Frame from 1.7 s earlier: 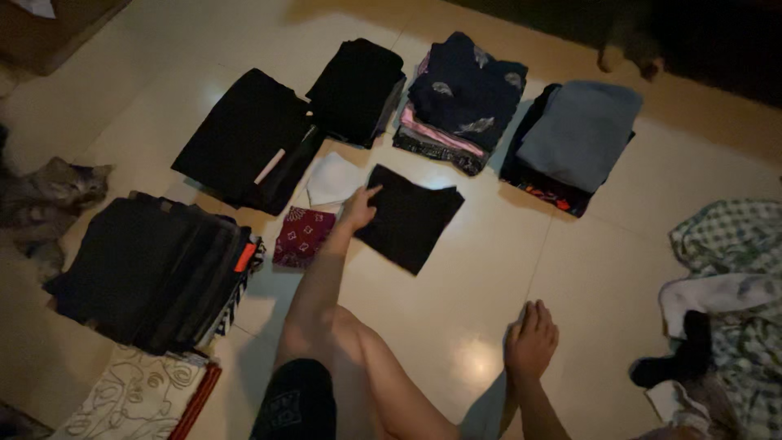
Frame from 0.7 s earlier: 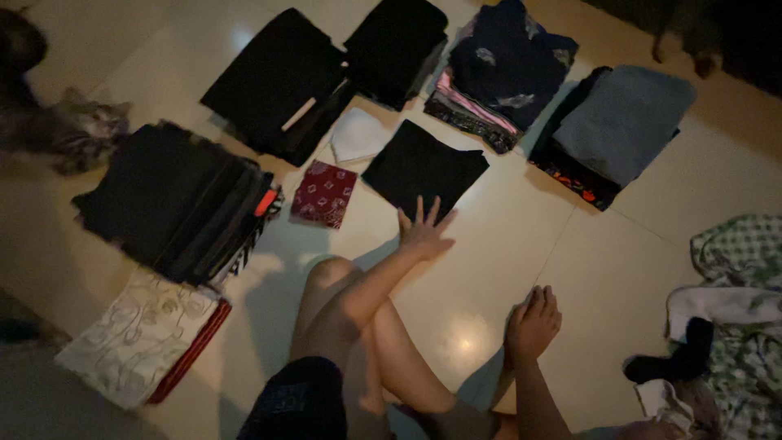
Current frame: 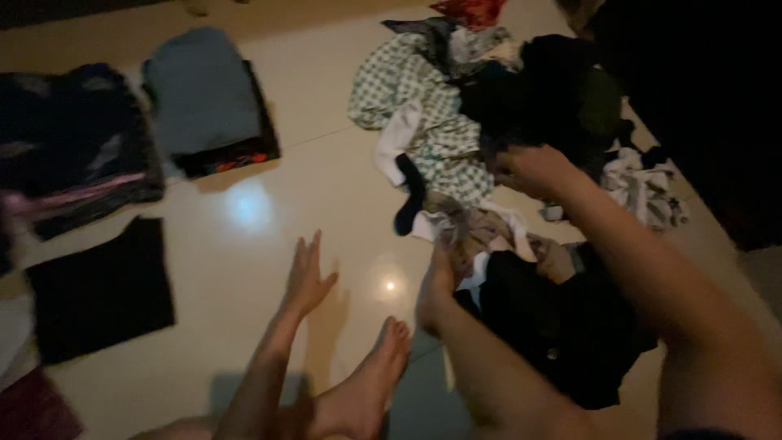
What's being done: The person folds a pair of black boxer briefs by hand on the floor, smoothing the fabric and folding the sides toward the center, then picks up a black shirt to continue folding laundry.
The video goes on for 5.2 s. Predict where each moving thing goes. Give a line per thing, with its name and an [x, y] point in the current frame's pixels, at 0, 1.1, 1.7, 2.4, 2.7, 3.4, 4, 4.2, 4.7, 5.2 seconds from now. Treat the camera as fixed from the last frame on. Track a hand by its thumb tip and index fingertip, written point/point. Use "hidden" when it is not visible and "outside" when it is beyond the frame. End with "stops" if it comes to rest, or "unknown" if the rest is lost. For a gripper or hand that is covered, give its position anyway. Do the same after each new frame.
tan garment: [489, 236] [489, 236] [412, 199] [353, 225] [345, 243] [403, 211] [513, 189] [510, 189] [507, 183] [507, 183]
white sock: [513, 227] [548, 227] [587, 196] [587, 196] [587, 196] [587, 196] [587, 196] [587, 196] [587, 196] hidden
cream garment: hidden hidden [582, 256] [582, 256] [582, 256] [535, 240] [696, 209] [575, 205] [479, 216] [479, 216]
blue-gray garment: hidden hidden [568, 233] [568, 233] [568, 233] [546, 229] [647, 221] [520, 194] [543, 222] hidden
black shirt: [538, 312] [538, 312] [538, 312] [538, 312] [538, 312] [538, 312] [538, 312] [538, 312] [587, 323] [598, 186]
left hand: [338, 274]/[315, 230] [424, 262]/[419, 226] [413, 206]/[410, 205] [296, 216]/[302, 204] [334, 281]/[300, 251] [417, 210]/[409, 193] [480, 238]/[462, 226] [469, 244]/[458, 233] [465, 238]/[466, 220] [492, 228]/[493, 220]
right hand: [502, 180]/[502, 167] [515, 219]/[526, 211] [406, 235]/[402, 201] [446, 190]/[439, 192] [466, 189]/[471, 171] [552, 261]/[573, 239] [678, 230]/[670, 216] [544, 236]/[546, 217] [555, 282]/[556, 258] [650, 176]/[653, 167]

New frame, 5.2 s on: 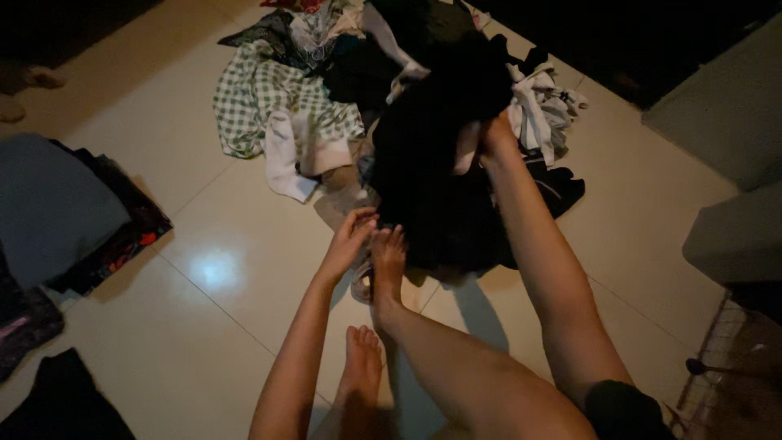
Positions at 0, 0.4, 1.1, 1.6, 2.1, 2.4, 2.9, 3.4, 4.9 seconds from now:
cream garment: [392, 194] [392, 194] [392, 194] [392, 194] [392, 194] hidden hidden hidden [356, 203]
black shirt: [434, 141] [398, 182] [374, 189] [249, 312] [156, 426] outside [220, 404] [212, 378] [239, 265]
pale pink bra: [467, 147] [448, 154] stops
left hand: [372, 223]/[373, 212] [366, 231]/[368, 221] [351, 235]/[328, 215] [152, 357]/[172, 341] outside/[65, 413] outside [196, 420]/[156, 405] [168, 425]/[142, 422] [210, 354]/[174, 363]
right hand: [479, 105]/[481, 95] [477, 166]/[496, 150] [337, 235]/[346, 232] [318, 256]/[302, 233] [292, 226]/[285, 227] [239, 357]/[160, 331] [124, 387]/[128, 388] [162, 322]/[177, 310] [360, 179]/[346, 165]

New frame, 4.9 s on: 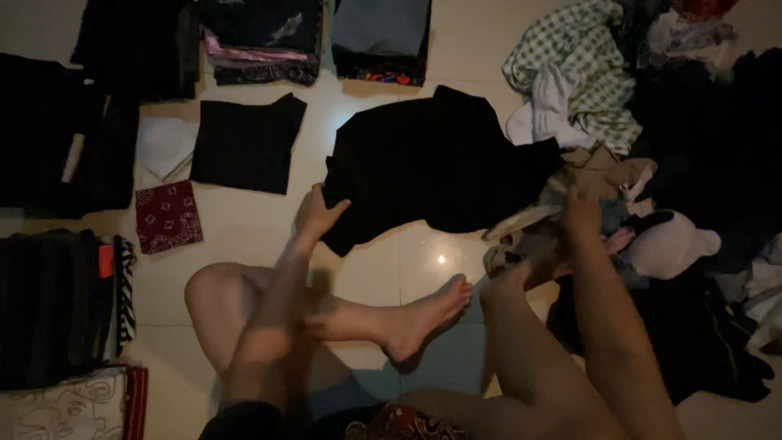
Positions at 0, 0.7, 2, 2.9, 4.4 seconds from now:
cream garment: [538, 210] [586, 193] stops
black shirt: [422, 165] [415, 168] [437, 179] [444, 184] [432, 195]
left hand: [347, 202]/[321, 182] [341, 166]/[320, 167] [373, 198]/[363, 191] [417, 115]/[413, 111] [402, 121]/[416, 118]
right hand: [568, 198]/[571, 176] [510, 176]/[530, 146] [508, 178]/[504, 185] [484, 178]/[494, 167] [462, 188]/[466, 175]

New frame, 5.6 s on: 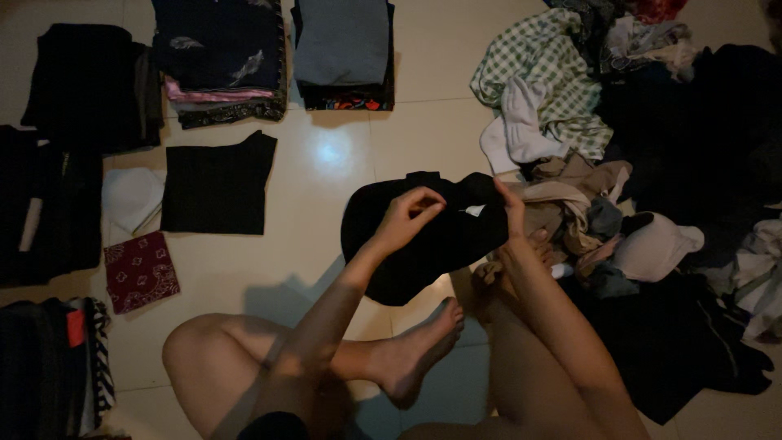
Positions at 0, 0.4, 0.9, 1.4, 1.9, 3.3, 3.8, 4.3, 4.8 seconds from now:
left hand: [439, 209]/[440, 198] [448, 266]/[455, 218] [448, 271]/[446, 205] [447, 265]/[435, 198] [447, 240]/[448, 166] [399, 185]/[401, 196] [394, 181]/[403, 194] [400, 198]/[396, 187] [430, 215]/[422, 194]
right hand: [498, 180]/[481, 180] [503, 176]/[485, 172] [515, 170]/[493, 166] [492, 173]/[480, 164] [451, 221]/[438, 211] [490, 190]/[484, 182] [499, 187]/[489, 191] [505, 187]/[475, 193] [445, 210]/[449, 188]

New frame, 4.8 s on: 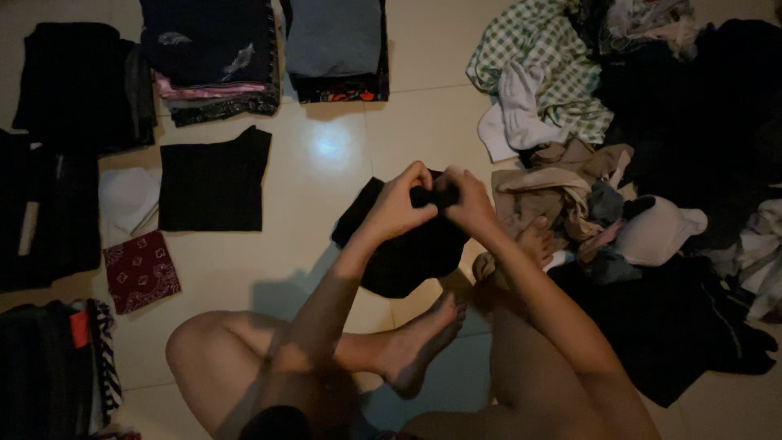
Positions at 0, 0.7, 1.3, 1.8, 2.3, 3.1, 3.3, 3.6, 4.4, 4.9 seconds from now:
black shirt: [406, 242] [412, 239] [429, 224] [418, 221] [407, 222] [431, 222] [435, 224] [413, 213] [405, 206] [356, 178]
left hand: [430, 208]/[422, 188] [441, 200]/[433, 175] [448, 193]/[450, 162] [403, 166]/[400, 145] [401, 152]/[411, 161] [480, 222]/[471, 212] [429, 218]/[442, 174] [383, 195]/[390, 183] [381, 188]/[394, 171] [330, 139]/[339, 119]
right hand: [446, 203]/[450, 180] [453, 192]/[464, 172] [495, 163]/[498, 168] [485, 193]/[483, 164] [462, 189]/[457, 188] [409, 215]/[402, 200] [401, 210]/[394, 196] [411, 204]/[403, 195] [484, 163]/[463, 180] [457, 165]/[477, 130]

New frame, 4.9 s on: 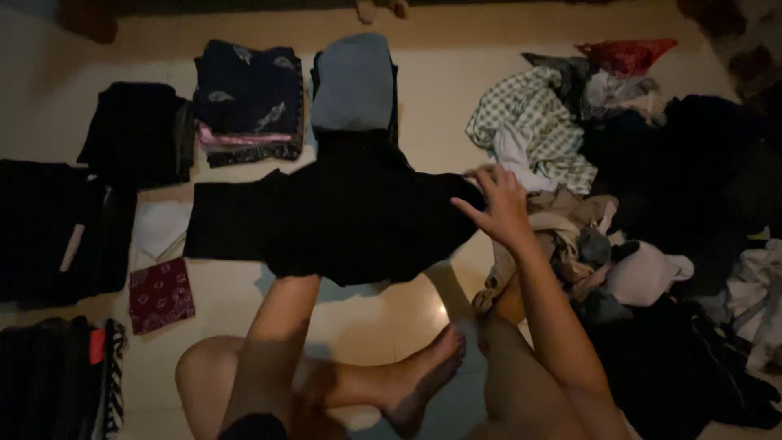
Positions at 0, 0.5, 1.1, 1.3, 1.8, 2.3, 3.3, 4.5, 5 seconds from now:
black shirt: [367, 214] [383, 242] [387, 271] [386, 256] [264, 240] [279, 202] [363, 177] [377, 160] [404, 194]
left hand: [346, 181]/[355, 165] [378, 216]/[397, 206] [406, 205]/[406, 208] [373, 205]/[373, 195] [233, 113]/[257, 82] [178, 95]/[204, 83] [283, 129]/[253, 90] [180, 75]/[188, 92] [277, 139]/[273, 136]
right hand: [456, 203]/[473, 174] [489, 201]/[479, 182] [444, 190]/[427, 159] [417, 223]/[419, 217] [333, 193]/[321, 149] [372, 156]/[339, 149] [476, 81]/[483, 51] [536, 113]/[545, 104] [546, 112]/[544, 104]

